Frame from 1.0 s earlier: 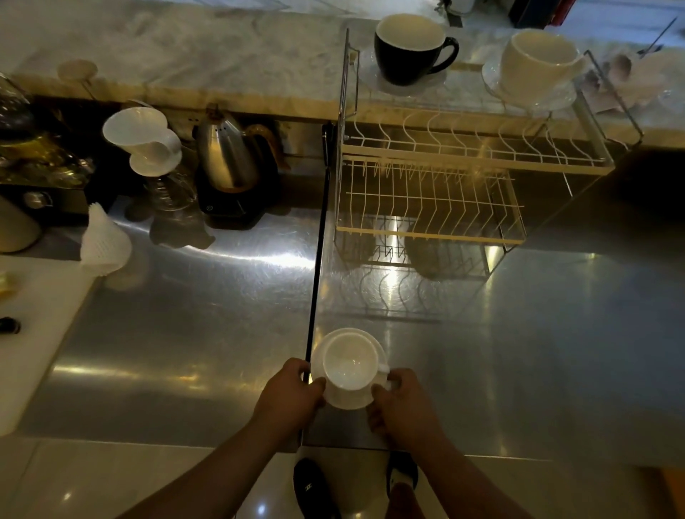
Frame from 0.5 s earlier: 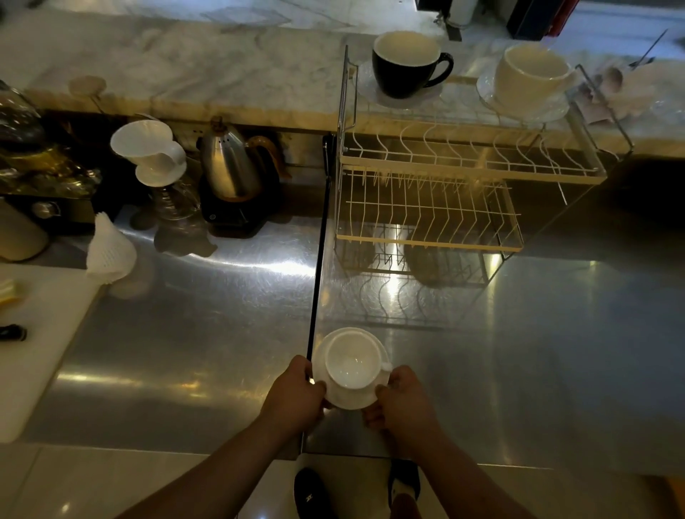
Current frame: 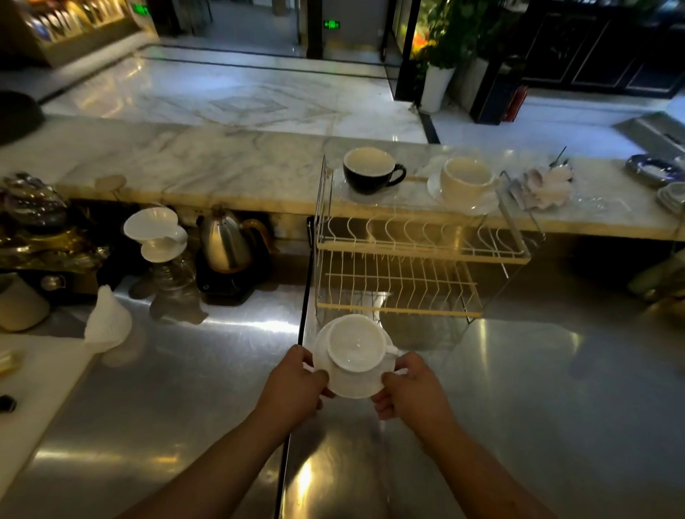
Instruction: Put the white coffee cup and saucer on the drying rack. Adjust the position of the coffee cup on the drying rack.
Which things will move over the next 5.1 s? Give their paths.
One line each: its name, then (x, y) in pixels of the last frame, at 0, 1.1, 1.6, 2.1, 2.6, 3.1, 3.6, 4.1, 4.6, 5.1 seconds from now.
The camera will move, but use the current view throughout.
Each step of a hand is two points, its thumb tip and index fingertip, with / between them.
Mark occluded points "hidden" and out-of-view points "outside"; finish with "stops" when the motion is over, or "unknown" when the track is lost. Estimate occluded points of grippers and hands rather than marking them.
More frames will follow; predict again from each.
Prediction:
white coffee cup: (356, 345) (440, 211) (430, 203) (419, 211) stops
white saucer: (354, 362) (440, 228) (430, 217) (419, 224) stops
left hand: (322, 374)/(316, 365) (412, 237)/(407, 231) (406, 226)/(401, 223) (395, 237)/(391, 236) (404, 229)/(387, 231) (407, 243)/(403, 223) (405, 242)/(402, 224) (397, 165)/(366, 156) (409, 157)/(365, 165) (399, 165)/(366, 162)
right hand: (389, 379)/(389, 372) (477, 238)/(474, 235) (463, 225)/(462, 222) (455, 233)/(451, 227) (452, 231)/(448, 231) (455, 256)/(447, 228) (455, 252)/(443, 224) (482, 185)/(478, 165) (463, 196)/(450, 147) (451, 194)/(445, 158)

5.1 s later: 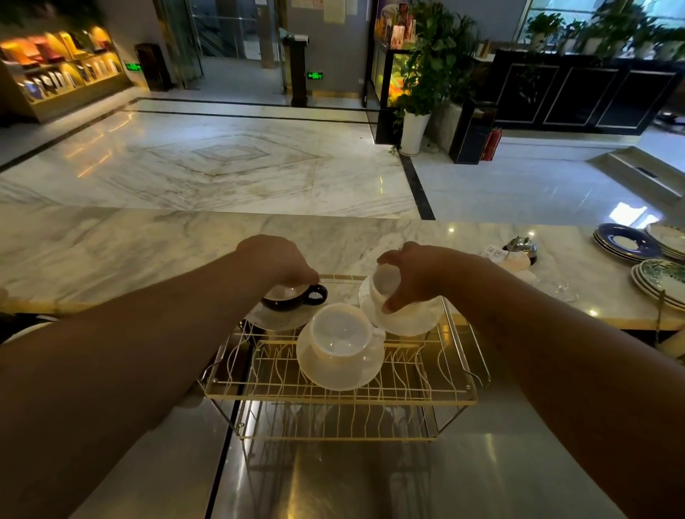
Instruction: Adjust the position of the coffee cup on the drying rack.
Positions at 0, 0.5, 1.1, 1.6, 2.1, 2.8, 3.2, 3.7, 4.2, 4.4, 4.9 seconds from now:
left hand: (319, 277)/(286, 268) (299, 302)/(303, 254) (301, 299)/(304, 248) (287, 345)/(304, 338) (300, 350)/(315, 327) (315, 319)/(318, 301) (310, 343)/(322, 326) (278, 308)/(264, 310) (280, 309)/(281, 321) (279, 311)/(281, 324) (290, 348)/(289, 359)
right hand: (382, 313)/(380, 258) (363, 288)/(406, 256) (368, 273)/(408, 253) (353, 280)/(349, 294) (366, 310)/(358, 318) (374, 354)/(357, 344) (367, 354)/(363, 336) (417, 316)/(428, 305) (411, 318)/(407, 329) (412, 319)/(407, 330) (405, 355)/(399, 365)

